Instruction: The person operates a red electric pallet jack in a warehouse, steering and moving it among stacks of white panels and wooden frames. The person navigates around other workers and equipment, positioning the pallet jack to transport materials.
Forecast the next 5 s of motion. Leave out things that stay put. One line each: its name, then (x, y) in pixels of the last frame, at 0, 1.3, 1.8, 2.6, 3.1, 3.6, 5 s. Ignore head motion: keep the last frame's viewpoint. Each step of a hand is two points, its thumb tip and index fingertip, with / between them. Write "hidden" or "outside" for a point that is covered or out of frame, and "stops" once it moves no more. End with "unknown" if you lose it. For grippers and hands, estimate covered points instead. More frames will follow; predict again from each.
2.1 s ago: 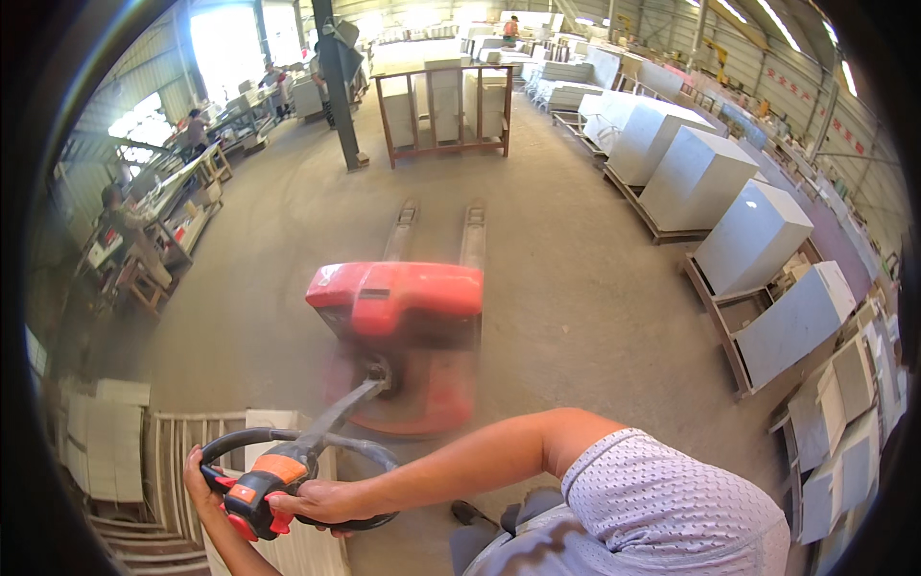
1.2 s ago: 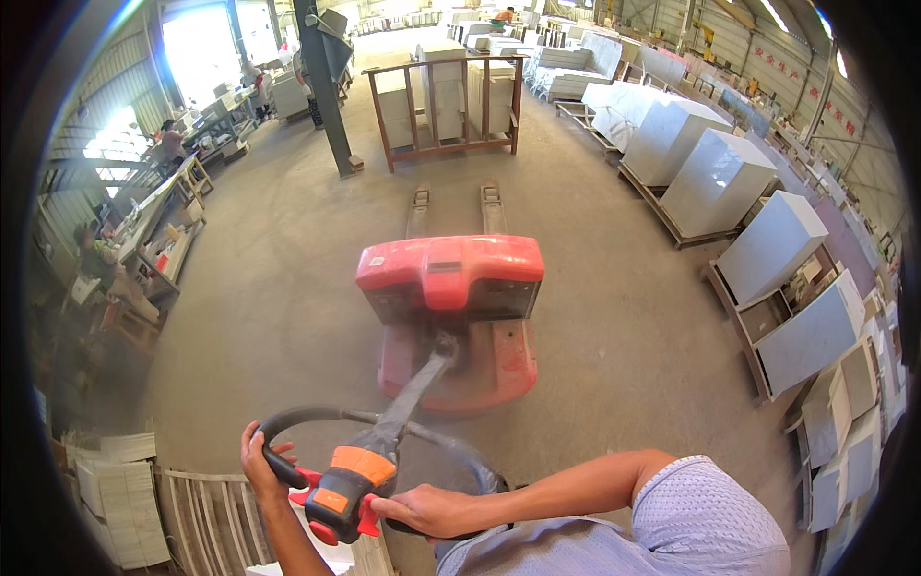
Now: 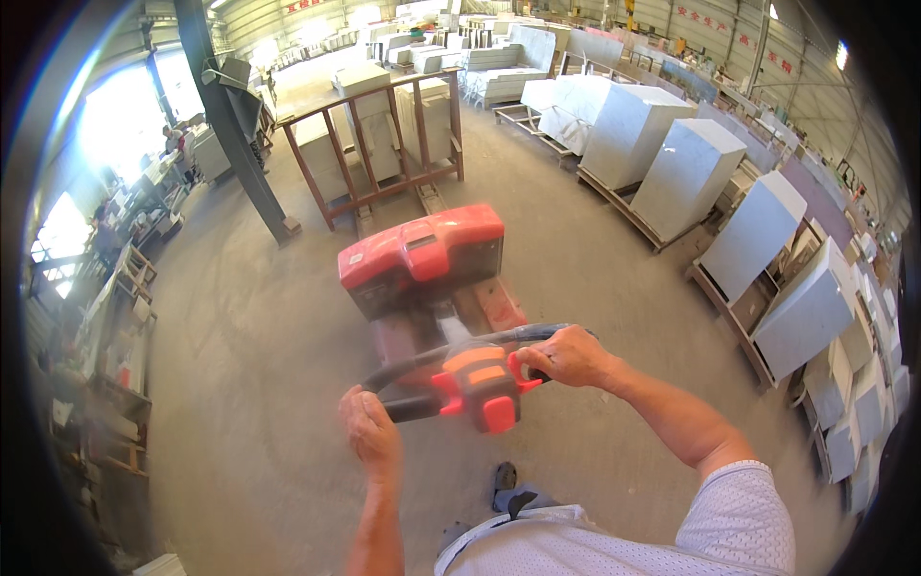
red electric pallet jack: (430, 275) (399, 137) (405, 119) (391, 107) (403, 103) stops
red-brown rack loaded with white panels: (374, 140) (374, 140) (374, 140) (374, 140) (374, 140) (374, 140) (393, 71)
left hand: (366, 397)/(371, 400) (374, 179)/(372, 194) (384, 157)/(382, 170) (386, 144)/(386, 152) (382, 144)/(382, 153) stops
right hand: (521, 354)/(521, 368) (452, 158)/(457, 175) (451, 137)/(461, 150) (448, 135)/(441, 132) (448, 133)/(438, 134) stops

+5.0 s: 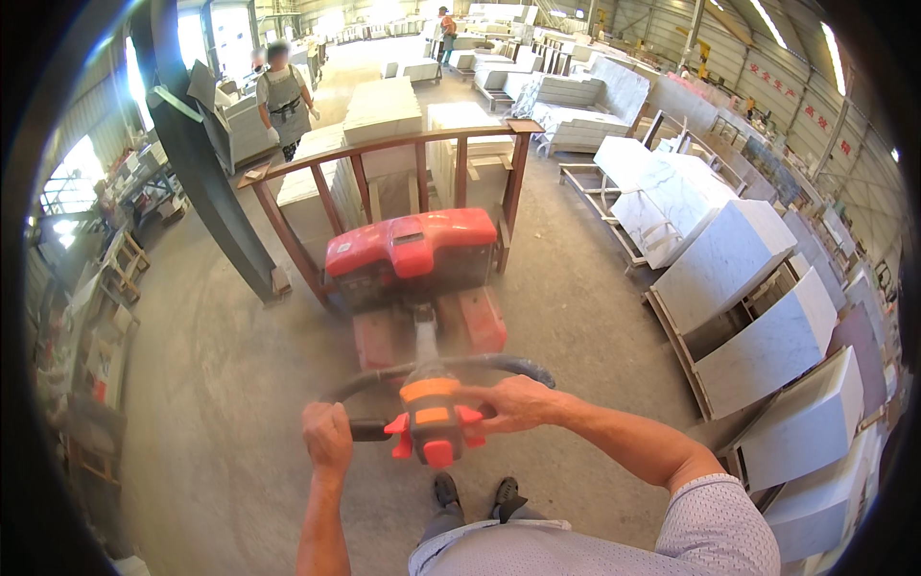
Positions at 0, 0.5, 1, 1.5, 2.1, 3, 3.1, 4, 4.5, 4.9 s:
red electric pallet jack: (414, 276) (416, 276) (414, 274) (409, 265) (392, 258) (376, 230) (378, 228) (432, 166) (488, 144) (506, 131)
red-brown rack loaded with white panels: (391, 180) (393, 177) (390, 177) (385, 169) (368, 166) (347, 151) (350, 149) (382, 114) (430, 101) (449, 98)
left hand: (338, 406)/(339, 420) (337, 405)/(338, 419) (327, 407)/(313, 405) (308, 393)/(303, 393) (254, 353)/(257, 355) (248, 293)/(249, 296) (250, 289)/(251, 292) (370, 209)/(359, 219) (442, 176)/(428, 191) (484, 164)/(478, 166)
right hand: (468, 434)/(456, 391) (469, 431)/(454, 394) (463, 422)/(464, 399) (440, 390)/(466, 422) (344, 374)/(370, 416) (272, 337)/(288, 376) (272, 332)/(287, 371) (391, 226)/(396, 259) (483, 192)/(489, 219) (533, 171)/(541, 191)

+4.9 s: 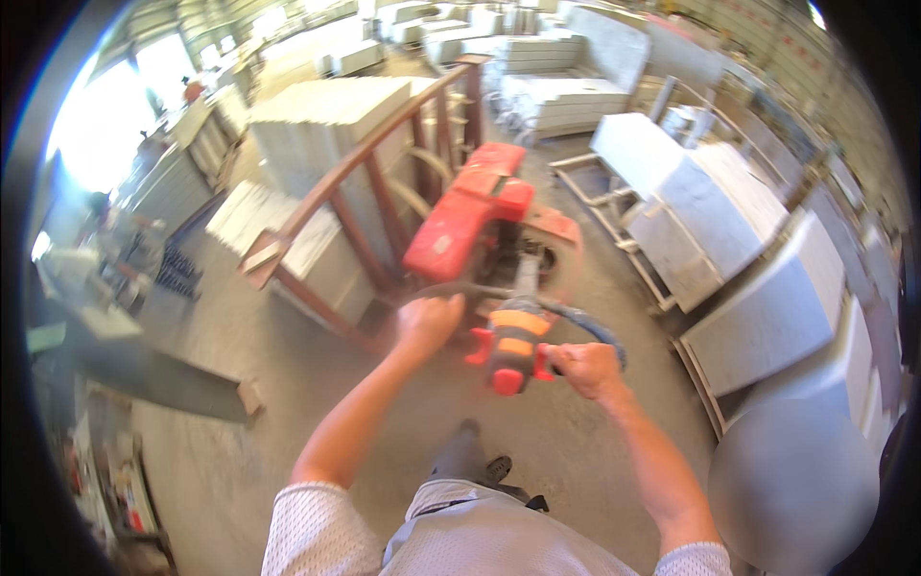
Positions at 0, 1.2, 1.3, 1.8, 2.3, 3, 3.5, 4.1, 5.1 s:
red electric pallet jack: (485, 235) (520, 122) (521, 113) (499, 92) (489, 76) (482, 63) (464, 64) (468, 55) (451, 57)
red-brown rack loaded with white panels: (360, 187) (432, 108) (440, 97) (424, 84) (425, 71) (436, 53) (424, 57) (441, 40) (427, 43)
left hand: (453, 310)/(443, 310) (570, 173)/(553, 189) (572, 164)/(555, 180) (572, 134)/(548, 142) (569, 106)/(549, 112) (563, 83)/(553, 91) (553, 67)/(545, 74) (550, 59)/(545, 66) (522, 52)/(520, 59)
right hand: (545, 352)/(558, 368) (618, 168)/(624, 181) (615, 160)/(622, 171) (597, 120)/(604, 129) (584, 92)/(588, 98) (569, 70)/(569, 73) (546, 53)/(546, 55) (538, 48)/(533, 49) (504, 43)/(498, 45)

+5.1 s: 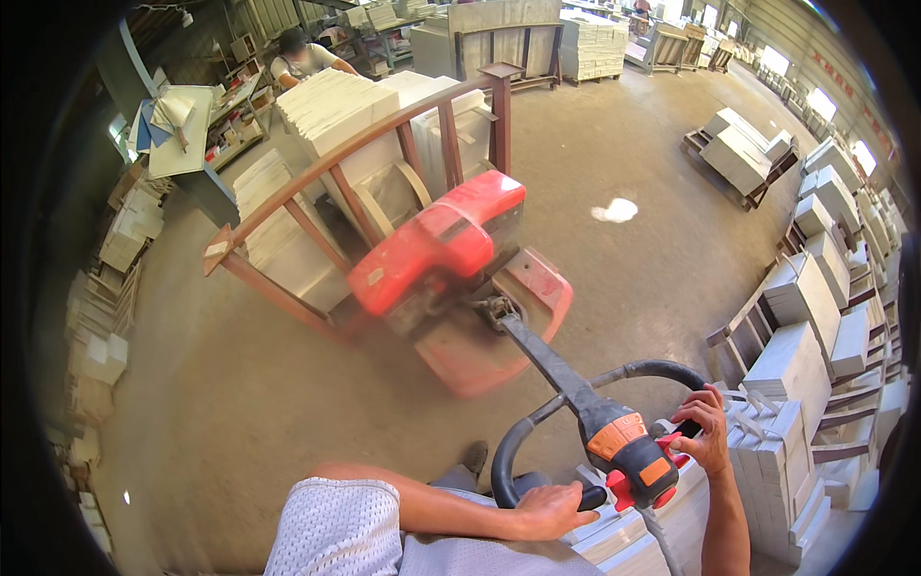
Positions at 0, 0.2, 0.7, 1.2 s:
red electric pallet jack: (453, 269) (468, 264) (516, 257) (525, 245)
red-brown rack loaded with white panels: (364, 183) (383, 178) (451, 173) (468, 166)
left hand: (596, 517)/(568, 504) (621, 502)/(591, 495) (634, 475)/(603, 473) (674, 416)/(645, 423)
right hand: (663, 447)/(678, 422) (679, 430)/(689, 406) (691, 416)/(690, 384) (693, 349)/(696, 330)

